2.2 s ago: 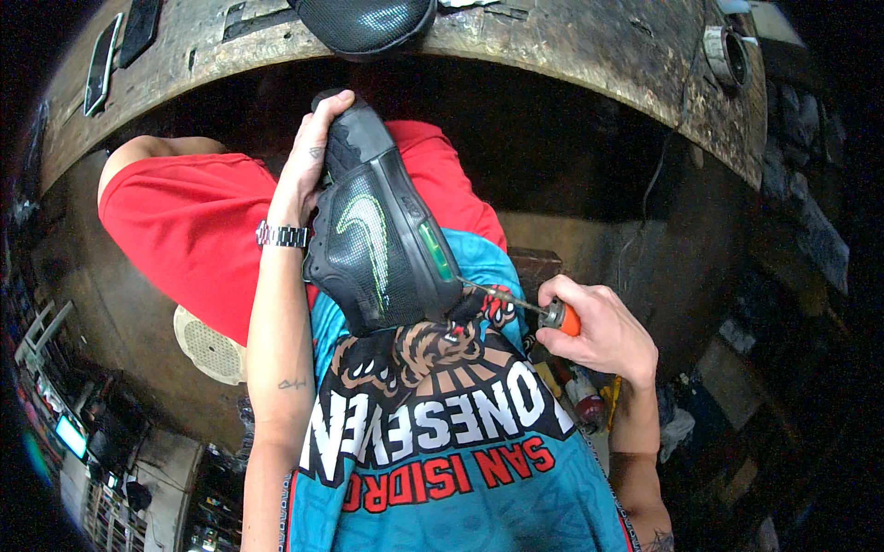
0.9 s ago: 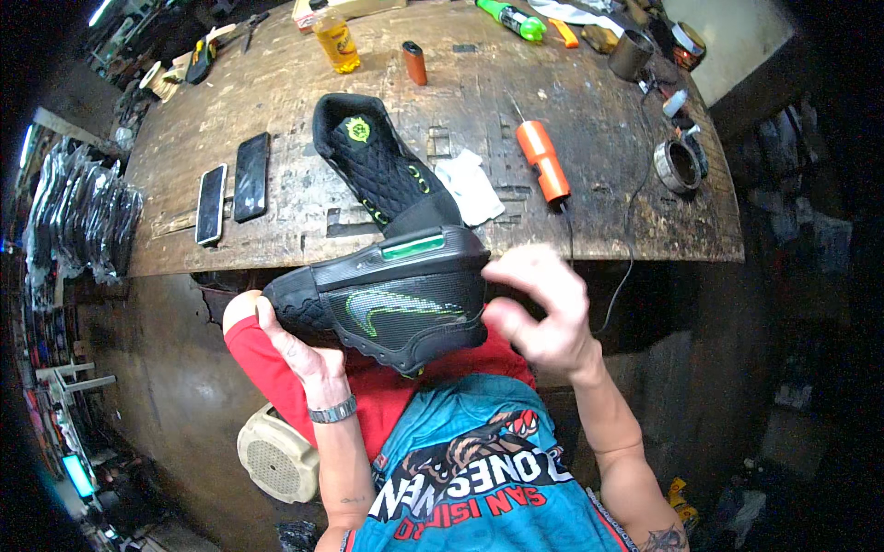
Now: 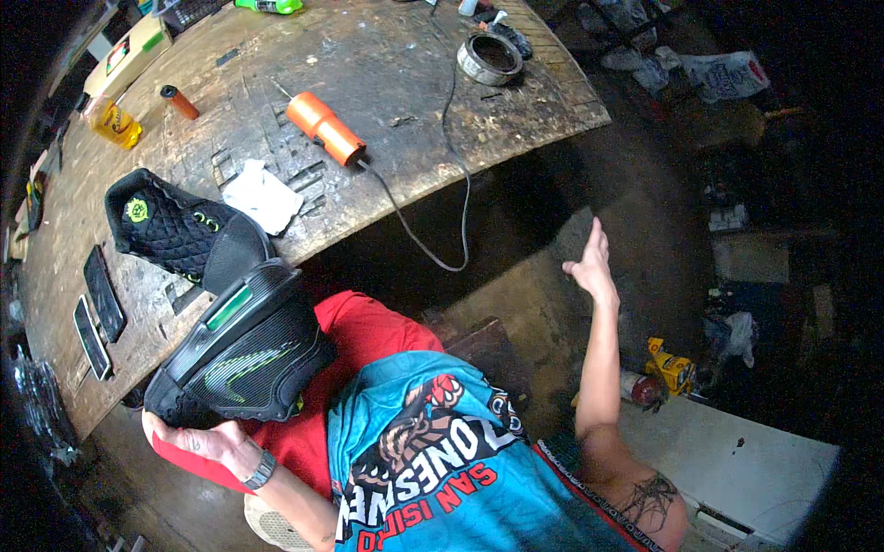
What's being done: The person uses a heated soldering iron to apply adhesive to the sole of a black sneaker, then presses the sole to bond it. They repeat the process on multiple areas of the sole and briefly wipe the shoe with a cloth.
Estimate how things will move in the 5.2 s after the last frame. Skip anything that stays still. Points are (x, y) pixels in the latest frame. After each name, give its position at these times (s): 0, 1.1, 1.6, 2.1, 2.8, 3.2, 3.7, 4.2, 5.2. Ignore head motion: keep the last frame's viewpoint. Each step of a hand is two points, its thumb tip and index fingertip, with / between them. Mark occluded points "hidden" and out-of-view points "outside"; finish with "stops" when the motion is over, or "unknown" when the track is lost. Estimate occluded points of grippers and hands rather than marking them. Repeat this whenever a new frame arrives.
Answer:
black sneaker with green accents: (242, 352) (249, 360) (284, 387) (350, 364) (367, 347) (359, 348) (164, 358) (128, 313) (151, 423)
left hand: (144, 414)/(149, 382) (147, 418)/(152, 393) (248, 364)/(184, 351) (272, 316)/(249, 330) (295, 308)/(256, 313) (261, 349)/(250, 326) (217, 472)/(164, 424) (210, 350)/(140, 376) (200, 494)/(192, 447)
right hand: (564, 261)/(594, 218) (602, 211)/(596, 235) (434, 274)/(435, 279) (365, 293)/(342, 329) (329, 299)/(319, 329) (359, 281)/(337, 316) (203, 276)/(186, 318) (332, 378)/(325, 386) (324, 366)/(318, 374)

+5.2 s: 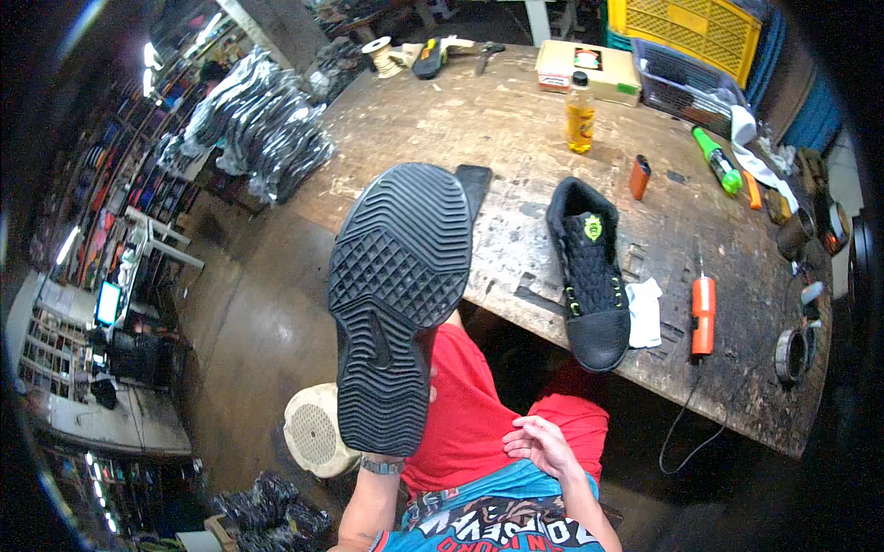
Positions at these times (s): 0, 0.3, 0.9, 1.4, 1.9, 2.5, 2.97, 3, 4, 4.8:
black sneaker with green accents: (396, 304) (409, 304) (411, 312) (447, 337) (429, 339) (422, 343) stops
orange soldering iron: (703, 313) (703, 313) (703, 313) (708, 302) (662, 429) (515, 441) (518, 440) (517, 440) (517, 439) (523, 436)
left hand: (357, 372)/(398, 350) (360, 371)/(391, 354) (368, 382)/(409, 362) (338, 405)/(398, 375) (360, 410)/(407, 380) (358, 413)/(386, 383) (358, 408)/(384, 379) (358, 407)/(383, 378) (359, 399)/(376, 373) (350, 401)/(380, 374)
right hand: (526, 424)/(515, 423) (529, 423)/(518, 422) (558, 426)/(555, 419) (696, 314)/(721, 292) (649, 480)/(662, 375) (489, 448)/(495, 408) (493, 442)/(496, 415) (493, 442)/(496, 415) (495, 434)/(493, 421) (500, 426)/(492, 415)

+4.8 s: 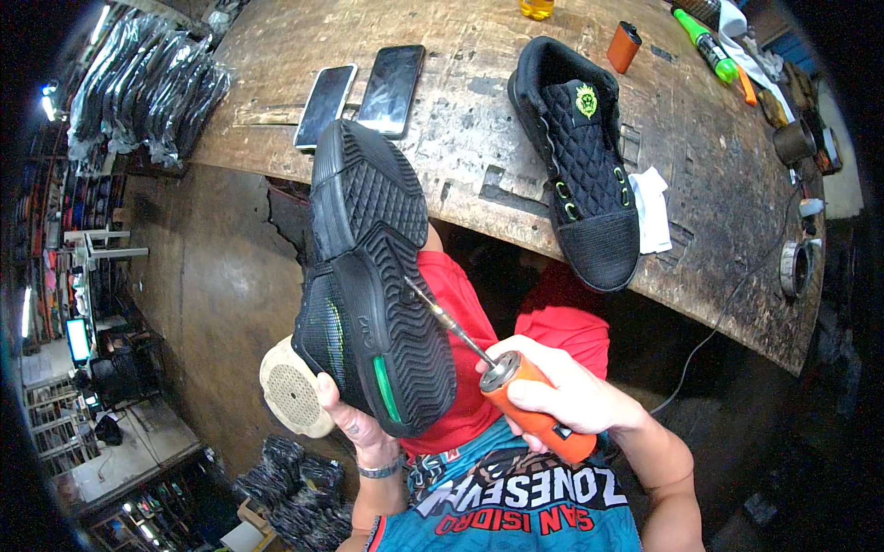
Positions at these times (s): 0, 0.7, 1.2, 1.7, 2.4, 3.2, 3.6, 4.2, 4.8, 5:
orange soldering iron: (528, 395) (547, 393) (604, 347) (617, 329) (560, 281) (530, 318) (535, 314) (521, 335) (470, 390) (463, 385)
left hand: (306, 381)/(332, 331) (310, 381)/(334, 327) (316, 377)/(331, 332) (318, 379)/(322, 327) (280, 339)/(313, 305) (284, 325)/(320, 297) (283, 322)/(322, 292) (288, 322)/(324, 290) (292, 338)/(322, 310) (292, 340)/(321, 311)
right hand: (497, 392)/(481, 369) (522, 365)/(495, 374) (557, 330)/(543, 355) (557, 333)/(559, 338) (535, 340)/(505, 300) (513, 371)/(488, 309) (522, 375)/(495, 296) (500, 381)/(475, 330) (448, 424)/(442, 360) (438, 416)/(435, 348)

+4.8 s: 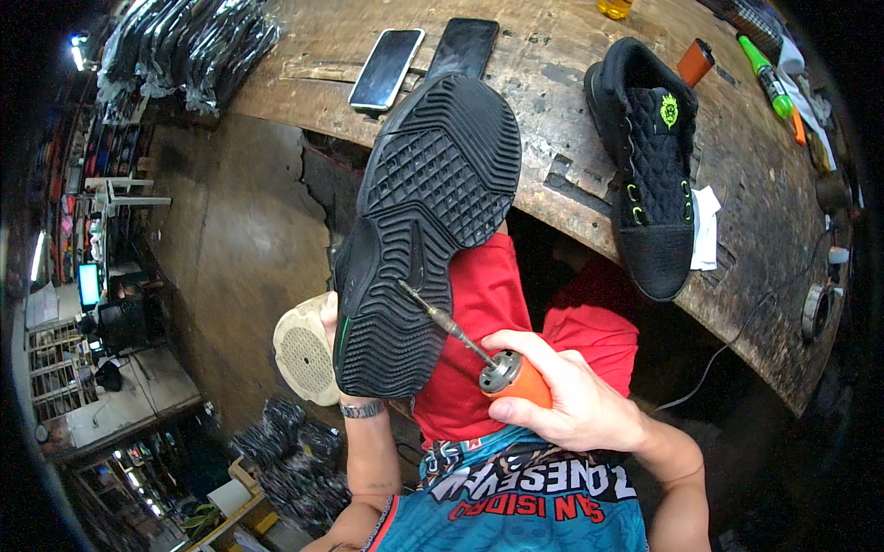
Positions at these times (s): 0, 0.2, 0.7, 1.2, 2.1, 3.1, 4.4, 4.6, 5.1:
black sneaker with green accents: (417, 237) (413, 237) (409, 235) (411, 236) (409, 237) (410, 236) (414, 238) (415, 248) (348, 262)
orange soldering iron: (519, 382) (511, 375) (504, 383) (516, 364) (520, 362) (516, 365) (526, 358) (533, 360) (516, 415)
left hand: (323, 304)/(358, 278) (323, 306)/(357, 279) (327, 307)/(358, 280) (326, 320)/(354, 282) (326, 310)/(351, 283) (329, 312)/(348, 290) (328, 306)/(339, 273) (392, 296)/(335, 206) (303, 256)/(305, 196)
right hand: (490, 415)/(490, 347) (480, 405)/(483, 333) (476, 405)/(482, 345) (485, 390)/(493, 317) (493, 387)/(498, 315) (491, 393)/(497, 320) (500, 385)/(505, 315) (506, 384)/(515, 315) (491, 445)/(491, 384)

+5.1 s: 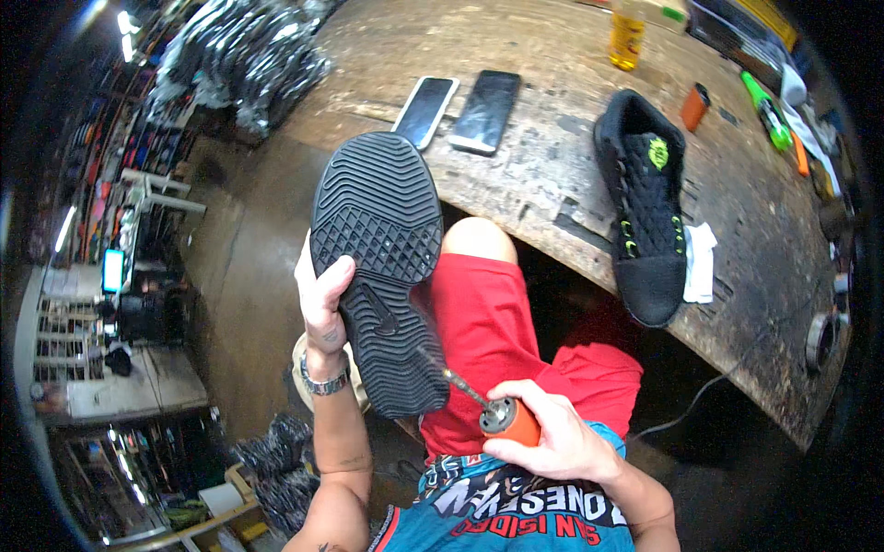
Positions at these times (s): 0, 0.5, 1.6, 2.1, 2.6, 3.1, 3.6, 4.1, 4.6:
black sneaker with green accents: (378, 273) (391, 352) (473, 483) stops
orange soldering iron: (512, 424) (522, 442) (606, 459) (607, 462) (615, 461) (619, 458) (625, 462) (634, 460) (637, 459)
left hand: (342, 262)/(348, 215) (339, 285)/(388, 256) (549, 451)/(551, 467) (537, 451)/(552, 465) (550, 444)/(558, 466) (543, 443)/(556, 461) (548, 442)/(558, 460) (536, 440)/(558, 456) (532, 452)/(555, 460)
right hand: (486, 449)/(492, 394) (491, 481)/(497, 417) (582, 468)/(590, 450) (588, 470)/(594, 452) (595, 469)/(604, 455) (598, 469)/(606, 453) (598, 475)/(606, 456) (607, 476)/(612, 447) (610, 468)/(612, 445)

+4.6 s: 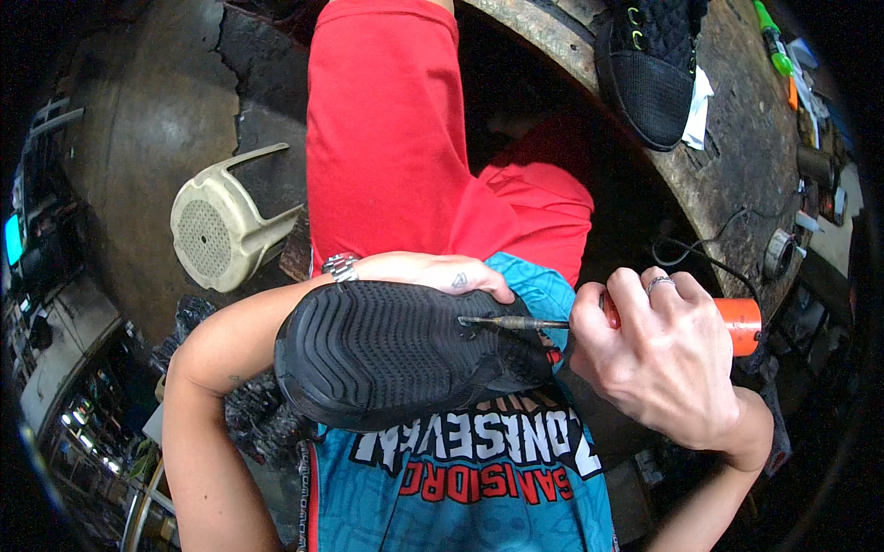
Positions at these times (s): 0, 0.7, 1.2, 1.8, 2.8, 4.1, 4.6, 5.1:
black sneaker with green accents: (407, 353) (407, 354) (408, 355) (406, 355) (403, 355) (408, 357) (417, 348) (453, 304)
orange soldering iron: (642, 326) (643, 334) (638, 333) (635, 329) (631, 296) (648, 324) (626, 365) (618, 351)
left hand: (487, 306)/(508, 315) (486, 295)/(512, 307) (472, 325)/(511, 305) (480, 297)/(506, 310) (464, 335)/(509, 308) (479, 300)/(505, 309) (467, 271)/(512, 274) (488, 190)/(495, 184)
right hand: (602, 334)/(606, 302) (606, 343)/(613, 312) (604, 344)/(612, 316) (600, 342)/(607, 313) (585, 330)/(601, 299) (609, 348)/(612, 305) (577, 373)/(601, 345) (577, 347)/(604, 343)

